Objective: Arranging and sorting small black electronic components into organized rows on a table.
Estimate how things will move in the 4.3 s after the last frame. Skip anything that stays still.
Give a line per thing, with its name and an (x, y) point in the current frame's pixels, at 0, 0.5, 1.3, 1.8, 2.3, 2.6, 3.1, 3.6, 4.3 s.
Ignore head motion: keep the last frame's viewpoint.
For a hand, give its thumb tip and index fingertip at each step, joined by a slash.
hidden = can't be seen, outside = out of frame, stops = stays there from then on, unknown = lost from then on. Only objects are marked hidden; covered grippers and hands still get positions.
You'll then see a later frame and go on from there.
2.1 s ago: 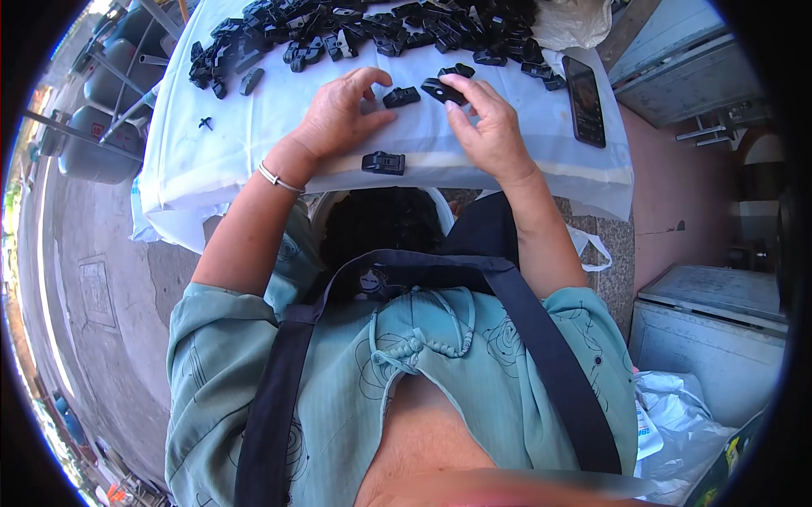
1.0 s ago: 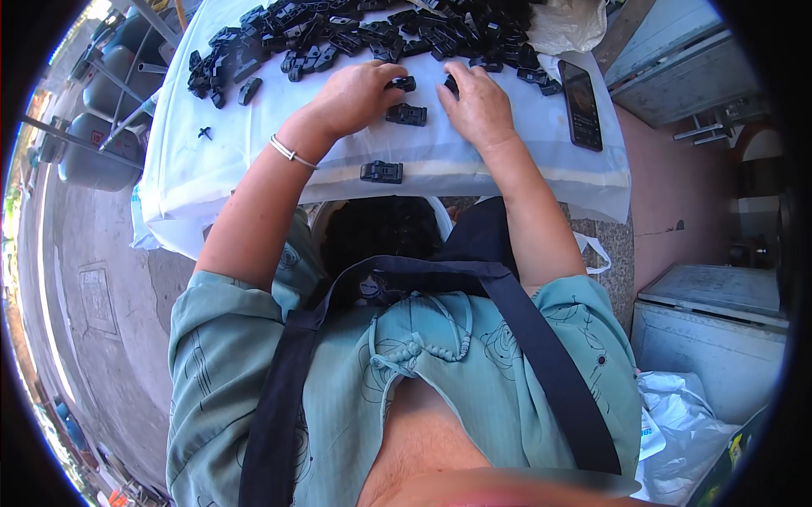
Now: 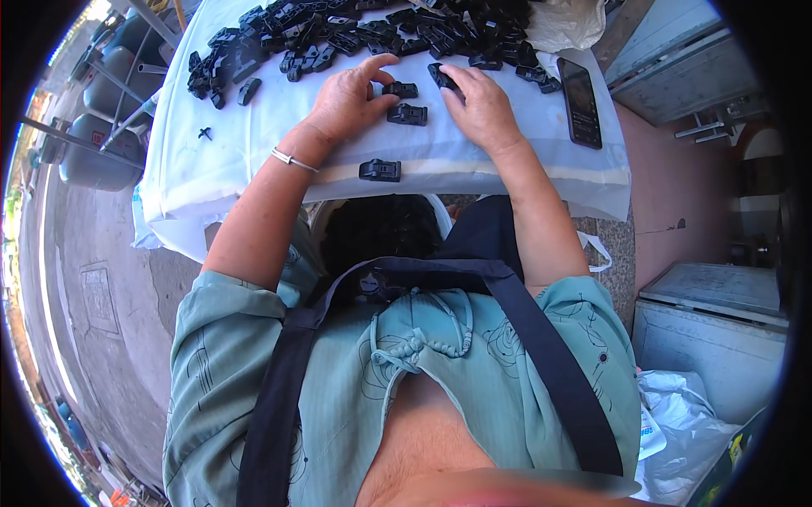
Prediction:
black plastic toy car: (407, 114) (407, 116) (406, 134) stops
black plastic toy car: (400, 90) (401, 88) (431, 124) stops
black plastic shell: (443, 79) (409, 83) hidden hidden hidden hidden hidden hidden hidden
black plastic toy car: hidden hidden (418, 42) (414, 80) (403, 106) (405, 100) (397, 100) (407, 110) (407, 110)
black plastic shell: hidden hidden hidden (465, 63) (458, 119) (473, 89) hidden hidden hidden
black plastic toy car: hidden hidden hidden hidden (377, 65) (377, 65) (377, 65) (391, 80) (384, 91)
left hand: (391, 101)/(396, 61) (393, 104)/(395, 55) (406, 52)/(411, 34) (396, 93)/(402, 73) (391, 115)/(394, 94) (393, 108)/(394, 75) (394, 110)/(392, 71) (380, 94)/(385, 79) (387, 103)/(387, 56)
right hand: (443, 84)/(443, 63) (421, 96)/(406, 76) (439, 66)/(434, 50) (476, 64)/(474, 51) (473, 110)/(467, 96) (468, 106)/(465, 79) (412, 110)/(404, 93) (469, 81)/(468, 63) (403, 94)/(391, 81)

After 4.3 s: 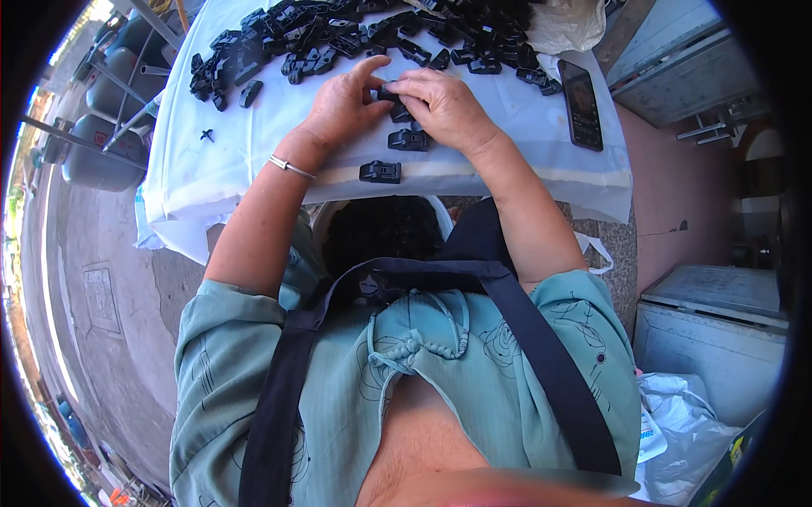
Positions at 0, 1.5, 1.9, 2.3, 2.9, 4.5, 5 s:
black plastic toy car: (386, 94) (407, 104) (407, 104) hidden hidden hidden hidden
black plastic toy car: hidden (389, 82) (396, 87) (397, 90) (398, 92) (412, 121) (412, 121)
left hand: (388, 106)/(388, 59) (389, 95)/(389, 65) (390, 90)/(388, 79) (387, 101)/(384, 82) (383, 91)/(391, 56) (426, 48)/(441, 31) (406, 54)/(414, 38)
right hand: (405, 97)/(392, 84) (412, 81)/(401, 61) (438, 99)/(435, 78) (432, 117)/(429, 92) (408, 105)/(396, 89) (391, 93)/(383, 80) (389, 98)/(376, 85)

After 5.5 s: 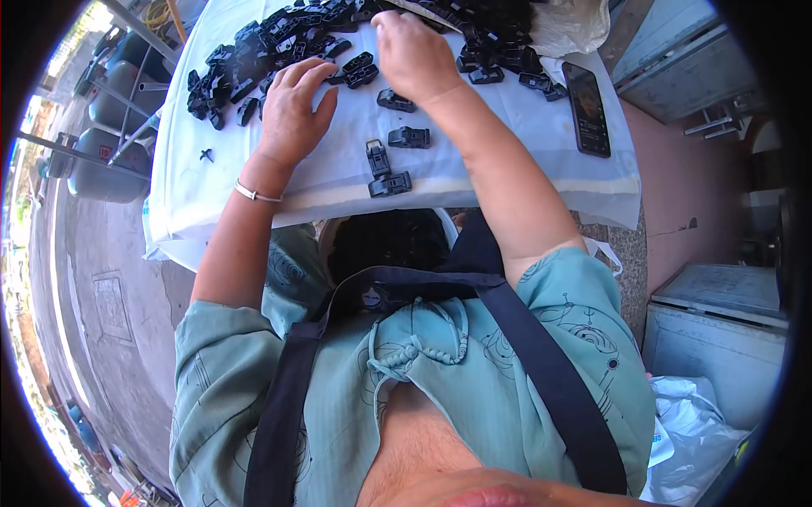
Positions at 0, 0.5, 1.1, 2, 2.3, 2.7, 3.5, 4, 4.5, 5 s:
black plastic toy car: (390, 185) (390, 185) (390, 185) (390, 185) (390, 185) (372, 213) hidden hidden hidden hidden
black plastic toy car: (409, 137) (409, 137) (409, 137) (409, 137) (409, 137) (402, 196) hidden hidden hidden hidden
black plastic toy car: (396, 100) (396, 100) (396, 100) (396, 100) (402, 139) (400, 143) hidden hidden hidden hidden
black plastic toy car: hidden hidden (365, 76) (353, 107) (365, 112) (366, 111) (365, 128) (383, 124) (383, 124) (367, 135)
black plastic toy car: hidden hidden hidden hidden hidden hidden (330, 93) (345, 104) (356, 108) (352, 109)
black plastic shell: hidden hidden hidden (409, 79) (409, 79) (409, 79) (409, 79) (407, 102) (407, 102) (359, 107)
left hand: (333, 90)/(337, 66) (375, 79)/(377, 62) (368, 83)/(377, 54) (345, 120)/(343, 99) (350, 125)/(351, 100) (351, 125)/(352, 97) (333, 111)/(331, 79) (353, 110)/(354, 92) (353, 117)/(356, 85) (356, 125)/(349, 78)
right hand: (379, 41)/(380, 35) (492, 47)/(499, 30) (475, 83)/(476, 68) (399, 122)/(389, 110) (413, 132)/(396, 117) (408, 145)/(390, 123) (379, 125)/(368, 106) (409, 95)/(407, 83) (402, 100)/(403, 92) (375, 117)/(359, 103)

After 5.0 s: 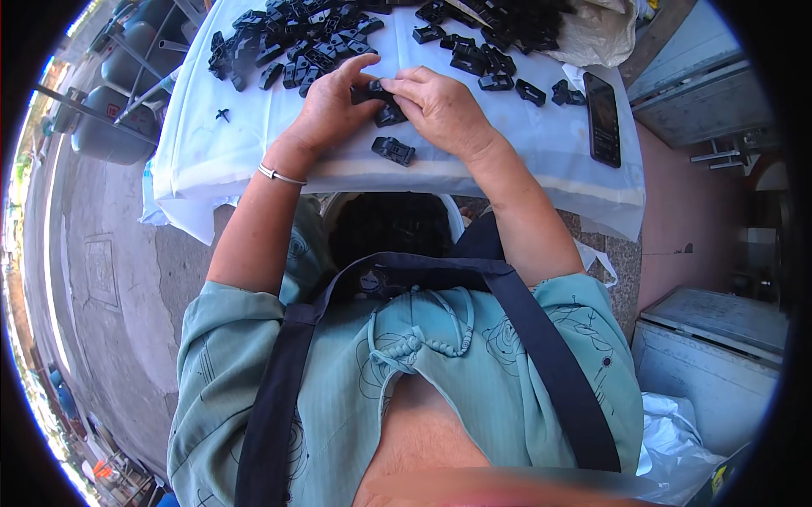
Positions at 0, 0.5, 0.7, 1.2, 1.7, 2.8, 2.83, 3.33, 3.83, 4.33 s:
black plastic toy car: (393, 151) (393, 151) (393, 151) (393, 151) (393, 151) (393, 151) (393, 151) (393, 151) (393, 151) (381, 175)
black plastic toy car: (390, 115) (390, 145) (390, 145) (390, 145) (390, 145) (390, 145) (390, 145) (390, 145) (390, 145) (389, 157)
black plastic toy car: (377, 89) (399, 83) (399, 83) (418, 97) (428, 143) (424, 149) (424, 149) (424, 149) (424, 149) (422, 160)
black plastic toy car: hidden (314, 80) (370, 81) (400, 84) (396, 101) (412, 111) (412, 111) (403, 125) (403, 123) (394, 133)
black plastic shell: (496, 82) (490, 79) (467, 82) (455, 81) (406, 95) hidden hidden hidden hidden hidden
black plastic toy car: hidden hidden hidden hidden hidden (396, 65) (399, 71) (405, 90) (417, 93) (422, 129)
black plastic toy car: hidden hidden hidden hidden hidden hidden hidden hidden (396, 73) (382, 63)
black plastic shell: hidden hidden hidden hidden hidden hidden hidden hidden (429, 57) (421, 94)
left hand: (378, 105)/(378, 58) (324, 87)/(316, 65) (358, 83)/(358, 69) (391, 93)/(399, 71) (394, 117)/(399, 65) (398, 77)/(396, 43) (400, 83)/(400, 46) (389, 90)/(392, 55) (388, 72)/(387, 64) (378, 46)/(367, 42)
right hand: (399, 98)/(385, 83) (492, 85)/(487, 62) (483, 94)/(478, 73) (450, 96)/(448, 68) (415, 109)/(398, 86) (450, 90)/(449, 66) (449, 88)/(447, 64) (419, 103)/(412, 80) (428, 55)/(430, 48) (428, 108)/(422, 100)

